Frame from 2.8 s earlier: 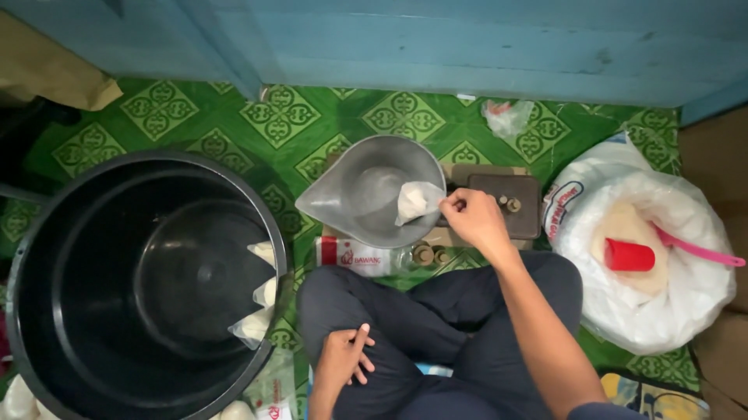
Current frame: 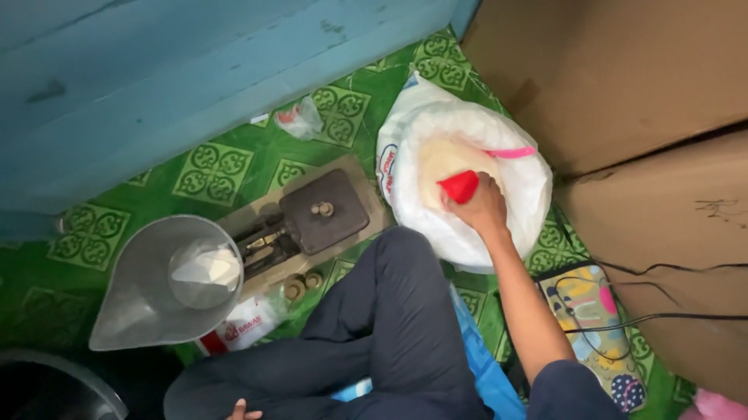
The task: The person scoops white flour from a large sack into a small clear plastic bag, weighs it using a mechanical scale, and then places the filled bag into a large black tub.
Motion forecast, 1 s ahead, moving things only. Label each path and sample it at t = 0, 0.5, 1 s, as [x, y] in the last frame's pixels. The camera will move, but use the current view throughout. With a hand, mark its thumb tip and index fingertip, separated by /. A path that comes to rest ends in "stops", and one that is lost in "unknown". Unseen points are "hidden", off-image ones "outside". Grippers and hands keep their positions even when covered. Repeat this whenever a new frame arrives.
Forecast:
right hand: [447, 205]/[474, 184] [464, 195]/[480, 168] [477, 191]/[491, 169]

